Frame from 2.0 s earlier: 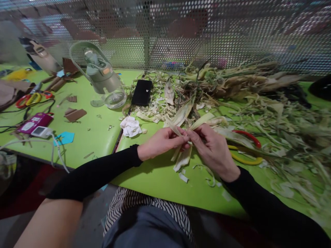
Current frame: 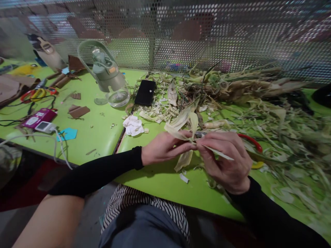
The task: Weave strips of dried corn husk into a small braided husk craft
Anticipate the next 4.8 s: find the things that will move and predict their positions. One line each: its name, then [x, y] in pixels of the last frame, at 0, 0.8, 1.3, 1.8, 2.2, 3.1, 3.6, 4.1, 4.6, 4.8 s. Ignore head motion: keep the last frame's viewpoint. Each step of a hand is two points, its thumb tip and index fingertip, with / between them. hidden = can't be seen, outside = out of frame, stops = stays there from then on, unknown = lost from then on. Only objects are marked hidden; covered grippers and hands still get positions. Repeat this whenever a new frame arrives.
woven corn husk strips: [193, 141] [187, 130] [189, 131] [189, 135] [189, 131] [177, 117] [187, 129] [187, 132] [187, 137] [188, 136]
left hand: [195, 145]/[193, 146] [188, 135]/[193, 134] [192, 132]/[194, 133] [192, 134]/[187, 133] [188, 129]/[186, 129] [176, 114]/[179, 117] [190, 129]/[190, 127] [190, 135]/[186, 132] [187, 143]/[187, 141] [193, 143]/[190, 142]
right hand: [197, 143]/[193, 143] [193, 137]/[195, 126] [191, 134]/[193, 134] [192, 137]/[193, 144] [195, 130]/[194, 130] [208, 126]/[214, 113] [188, 142]/[178, 139] [189, 132]/[190, 133] [189, 138]/[186, 136] [191, 134]/[190, 132]

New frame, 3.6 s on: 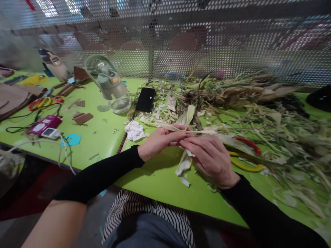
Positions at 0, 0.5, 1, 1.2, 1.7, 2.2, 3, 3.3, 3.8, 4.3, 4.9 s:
woven corn husk strips: [186, 133] [186, 136] [186, 141] [187, 140] [185, 134] [186, 135] [183, 138] [185, 135] [189, 143] [189, 143] [186, 147]
left hand: [189, 133]/[189, 131] [189, 139]/[185, 136] [186, 147]/[186, 145] [192, 147]/[190, 146] [189, 135]/[184, 137] [190, 134]/[182, 136] [185, 143]/[185, 142] [187, 136]/[186, 143] [191, 145]/[192, 151] [189, 145]/[190, 151] [186, 149]/[185, 146]
right hand: [188, 146]/[177, 143] [188, 136]/[189, 137] [188, 141]/[185, 140] [190, 138]/[189, 135] [189, 139]/[189, 135] [188, 140]/[186, 140] [186, 142]/[182, 139] [187, 138]/[184, 134] [192, 140]/[180, 134] [188, 142]/[190, 145] [188, 144]/[187, 145]

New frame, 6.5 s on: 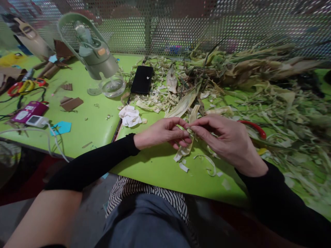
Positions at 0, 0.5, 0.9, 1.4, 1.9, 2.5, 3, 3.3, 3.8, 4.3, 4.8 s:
woven corn husk strips: [188, 129] [189, 128] [189, 127] [188, 132] [187, 129] [194, 122] [196, 128] [193, 128] [205, 127] [187, 125] [190, 124]
left hand: [190, 132]/[189, 132] [194, 130]/[188, 129] [191, 130]/[188, 129] [189, 131]/[190, 132] [188, 128]/[188, 128] [189, 125]/[189, 122] [196, 129]/[189, 123] [198, 135]/[189, 127] [199, 148]/[200, 129] [198, 127]/[190, 127] [196, 118]/[196, 134]
right hand: [191, 126]/[188, 129] [190, 130]/[190, 129] [191, 128]/[190, 131] [190, 133]/[190, 137] [190, 130]/[191, 130] [199, 117]/[203, 115] [202, 110]/[202, 126] [193, 122]/[190, 126] [213, 109]/[208, 116] [196, 120]/[196, 113] [191, 120]/[195, 129]

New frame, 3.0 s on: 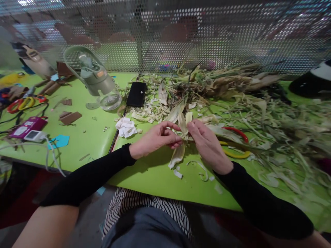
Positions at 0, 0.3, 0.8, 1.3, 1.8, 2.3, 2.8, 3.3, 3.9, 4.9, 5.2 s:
woven corn husk strips: [184, 136] [182, 135] [191, 134] [176, 133] [179, 133] [179, 131] [179, 131] [179, 133] [183, 137] [180, 134] [179, 134]
left hand: [184, 137]/[178, 132] [186, 142]/[179, 135] [187, 153]/[188, 136] [185, 135]/[179, 135] [183, 127]/[185, 141] [181, 126]/[188, 134] [183, 134]/[178, 134] [184, 138]/[180, 141] [183, 140]/[183, 141] [181, 131]/[180, 143] [180, 129]/[177, 140]
right hand: [187, 120]/[190, 134] [180, 130]/[179, 134] [195, 119]/[193, 125] [182, 129]/[183, 122] [179, 129]/[184, 137] [187, 122]/[193, 134] [181, 128]/[183, 123] [178, 131]/[184, 138] [188, 126]/[187, 119] [180, 129]/[187, 138] [183, 128]/[189, 137]

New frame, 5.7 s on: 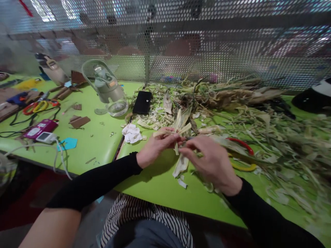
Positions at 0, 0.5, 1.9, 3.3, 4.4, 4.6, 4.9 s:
woven corn husk strips: [177, 135] [176, 136] [182, 141] [180, 144] [179, 139] [180, 141] [182, 142]
left hand: [183, 136]/[179, 134] [182, 135]/[175, 134] [183, 143]/[185, 143] [185, 146]/[179, 144] [181, 142]/[178, 140] [180, 147]/[180, 144] [179, 147]/[183, 143]
right hand: [180, 145]/[188, 150] [174, 152]/[186, 162] [186, 137]/[183, 140] [180, 144]/[186, 153] [176, 144]/[181, 152] [178, 145]/[186, 157] [181, 148]/[191, 160]

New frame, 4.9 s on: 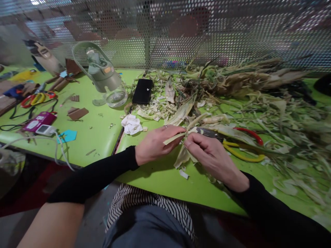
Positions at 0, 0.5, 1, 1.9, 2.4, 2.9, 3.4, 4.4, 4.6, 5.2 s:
woven corn husk strips: [186, 133] [188, 134] [186, 136] [191, 143] [191, 144] [185, 135] [184, 127] [182, 128] [181, 131] [179, 126]
left hand: [182, 138]/[186, 134] [181, 138]/[186, 132] [182, 137]/[183, 136] [194, 148]/[196, 152] [193, 145]/[200, 151] [191, 140]/[188, 135] [186, 131]/[188, 124] [178, 123]/[184, 123] [174, 119]/[184, 128] [182, 130]/[176, 124]
right hand: [184, 139]/[195, 152] [188, 138]/[199, 153] [183, 146]/[195, 158] [197, 127]/[199, 144] [197, 127]/[189, 137] [193, 133]/[192, 142] [214, 119]/[214, 128] [190, 132]/[189, 137] [188, 136]/[187, 140] [180, 135]/[187, 140]

